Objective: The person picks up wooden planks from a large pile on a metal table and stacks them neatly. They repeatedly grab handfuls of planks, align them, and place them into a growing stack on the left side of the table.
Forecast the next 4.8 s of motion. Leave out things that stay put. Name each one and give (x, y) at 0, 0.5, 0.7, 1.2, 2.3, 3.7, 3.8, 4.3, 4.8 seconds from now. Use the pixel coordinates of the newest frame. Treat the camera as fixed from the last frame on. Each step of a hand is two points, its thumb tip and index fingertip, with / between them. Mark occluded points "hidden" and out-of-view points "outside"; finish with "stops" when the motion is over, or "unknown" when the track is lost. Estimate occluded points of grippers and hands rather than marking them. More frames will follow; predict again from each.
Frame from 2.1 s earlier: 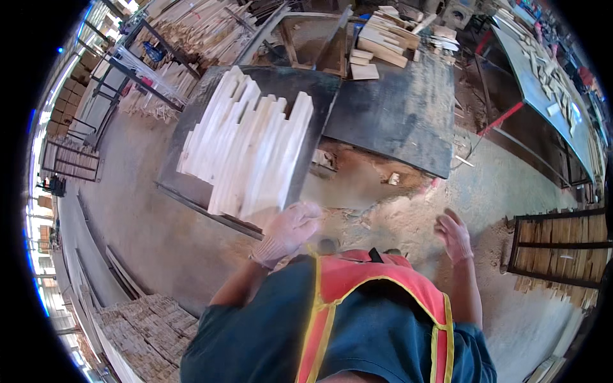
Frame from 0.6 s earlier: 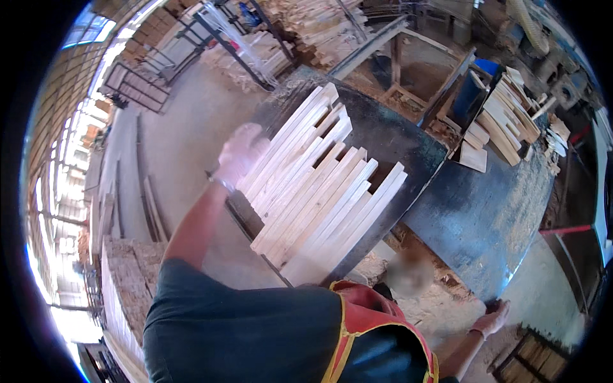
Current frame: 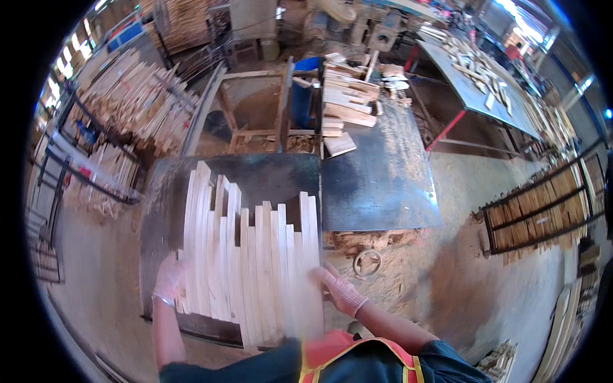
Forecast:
large bundle of pale wooden planks: (251, 263) (290, 264) (333, 268) (525, 287) (566, 297) (581, 279) (581, 278) (583, 268) (584, 262)
left hand: (189, 262)/(189, 252) (219, 262)/(221, 243) (256, 272)/(253, 244) (517, 291)/(518, 252) (570, 283)/(574, 274) (583, 273)/(584, 267) (584, 273)/(585, 268) (585, 265)/(586, 259) (587, 257)/(587, 253)
right hand: (315, 273)/(315, 269) (336, 278)/(329, 266) (380, 283)/(369, 268) (507, 326)/(505, 305) (547, 329)/(546, 320) (572, 300)/(569, 296) (573, 300)/(570, 297) (575, 286)/(574, 283) (578, 280)/(577, 277)

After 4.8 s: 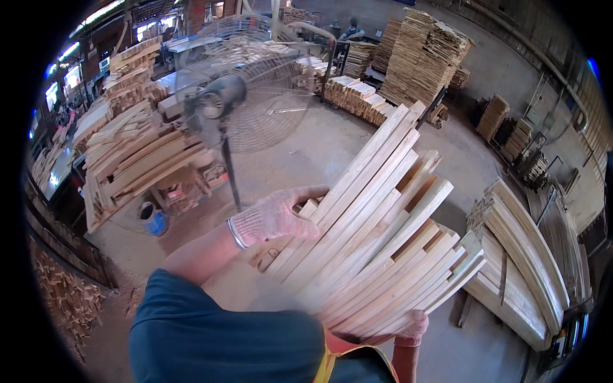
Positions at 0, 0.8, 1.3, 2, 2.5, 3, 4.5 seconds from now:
large bundle of pale wooden planks: (374, 239) (397, 133) (375, 134) (299, 74) (248, 63) (219, 51) (179, 65)
left hand: (319, 235)/(331, 193) (386, 121)/(378, 108) (377, 137)/(356, 121) (297, 67)/(279, 66) (245, 60)/(231, 64) (208, 50)/(200, 51) (163, 74)/(159, 73)
right hand: (417, 316)/(412, 292) (435, 163)/(422, 161) (412, 151)/(396, 147) (329, 87)/(318, 90) (269, 66)/(261, 70) (239, 53)/(232, 57) (205, 62)/(208, 64)

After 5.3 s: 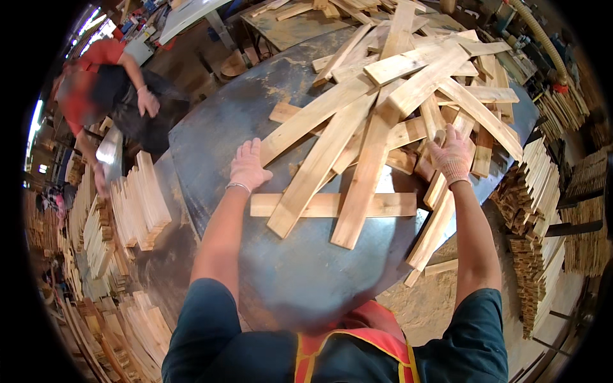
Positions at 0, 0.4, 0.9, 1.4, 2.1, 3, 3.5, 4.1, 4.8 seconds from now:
small bunch of pale planks: (311, 117) (316, 139) (242, 224) (252, 221) (265, 218) (264, 264) (269, 270) (277, 276) (262, 285)
tan wooden plank: (431, 120) (407, 116) (321, 230) (358, 40) hidden hidden hidden hidden hidden
broad pale wooden plank: (426, 79) (426, 79) (426, 79) (426, 79) (280, 208) hidden hidden hidden hidden
curved pale wooden plank: hidden hidden hidden hidden (367, 64) (367, 64) (420, 93) (345, 171) (346, 182)
left hand: (267, 175)/(256, 141) (312, 221)/(288, 176) (255, 265)/(257, 238) (280, 257)/(270, 237) (304, 252)/(290, 249) (293, 301)/(254, 286) (291, 308)/(252, 296) (300, 301)/(260, 289) (297, 314)/(259, 307)
right hand: (432, 142)/(450, 126) (402, 115)/(399, 116) (350, 309)/(347, 294) (389, 94)/(380, 93) (320, 274)/(311, 239) (434, 154)/(449, 128) (452, 133)/(455, 104) (400, 209)/(407, 175) (360, 138)/(357, 109)

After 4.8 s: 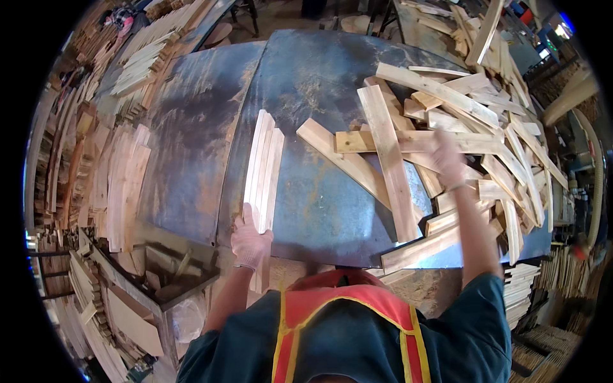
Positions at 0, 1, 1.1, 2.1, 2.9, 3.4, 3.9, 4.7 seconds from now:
small bunch of pale planks: (262, 187) (242, 192) (239, 191) (185, 183) (171, 196) stops
flat pinkish wooden plank: (354, 169) (354, 169) (354, 169) (354, 169) (349, 159) (255, 137) (180, 196) hidden
yellowish plank with a knot: (417, 143) (417, 143) (417, 143) (406, 140) (361, 162) (252, 141) (182, 198) (185, 201)
curved pale wooden plank: (390, 161) (354, 157) (338, 168) hidden hidden hidden hidden hidden
left hand: (268, 233)/(243, 204) (228, 213)/(253, 199) (225, 211)/(249, 197) (190, 220)/(170, 193) (272, 218)/(269, 187) (255, 200)/(248, 183) (185, 222)/(172, 208) (374, 161)/(364, 138)
right hand: (424, 140)/(436, 120) (344, 144)/(346, 141) (326, 143)/(327, 147) (336, 150)/(339, 127) (356, 171)/(361, 147) (243, 171)/(271, 151) (312, 198)/(325, 176) (450, 133)/(450, 115)

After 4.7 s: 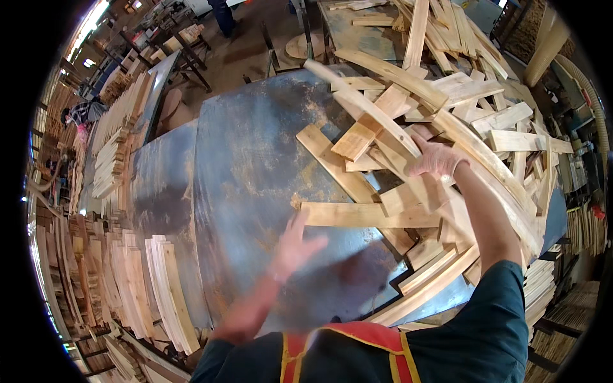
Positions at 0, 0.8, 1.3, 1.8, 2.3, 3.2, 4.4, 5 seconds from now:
pair of pale planks: (378, 120) (246, 238) (187, 275) (184, 295) (184, 295) (184, 295) hidden hidden
knotty wooden plank: (371, 214) (371, 214) (328, 267) (255, 243) (250, 248) (215, 274) (178, 289) hidden
bunch of narrow pale planks: hidden hidden (346, 121) (346, 121) (358, 121) (230, 177) (192, 279) hidden
pair of tan planks: hidden hidden hidden (329, 154) (265, 176) (265, 176) (250, 177) (206, 276)
left hand: (321, 241)/(309, 213) (258, 292)/(254, 282) (203, 320)/(184, 309) (278, 294)/(252, 272) (265, 304)/(237, 286) (234, 293)/(236, 279) (202, 315)/(182, 303) (215, 300)/(207, 290)
right hand: (410, 172)/(410, 142) (260, 319)/(283, 288) (334, 266)/(357, 245) (347, 155)/(356, 128) (412, 96)/(422, 79) (273, 212)/(278, 172) (286, 194)/(270, 165) (273, 274)/(274, 244)

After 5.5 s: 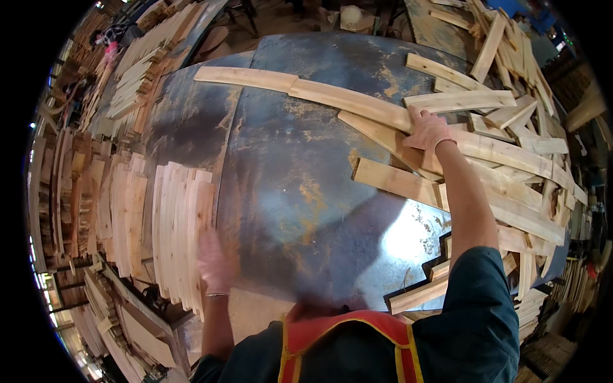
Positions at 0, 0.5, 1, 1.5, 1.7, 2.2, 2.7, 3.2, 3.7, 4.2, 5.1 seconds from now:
long curved wooden plank: (359, 103) (289, 196) (204, 229) hidden hidden hidden hidden hidden hidden hidden hidden
wide pale wooden plank: hidden hidden hidden (518, 280) (541, 241) (494, 218) (228, 248) (219, 237) (223, 247) (223, 247) hidden
long light wooden plank: hidden (470, 183) (470, 183) (470, 183) (470, 179) (417, 202) (216, 245) (207, 237) (210, 243) (210, 243) hidden
broad cream wooden plank: hidden hidden hidden hidden hidden hidden (462, 193) (462, 193) (433, 192) (402, 205) (217, 263)
slender pale wooden plank: hidden hidden hidden hidden hidden hidden (456, 118) (456, 118) (457, 120) (421, 94) (233, 250)
left hand: (231, 253)/(211, 230) (303, 211)/(310, 208) (213, 248)/(199, 229) (419, 231)/(429, 190) (425, 241)/(442, 208) (358, 277)/(366, 238) (243, 287)/(223, 266) (234, 276)/(214, 256) (382, 231)/(388, 191) (332, 238)/(328, 204) (256, 281)/(236, 261)
right hand: (410, 137)/(415, 108) (331, 266)/(340, 224) (502, 263)/(504, 263) (509, 281)/(509, 271) (524, 242)/(525, 236) (463, 239)/(469, 226) (245, 288)/(241, 261) (447, 158)/(455, 123) (456, 168)/(452, 123) (459, 153)/(456, 122) (372, 213)/(379, 193)

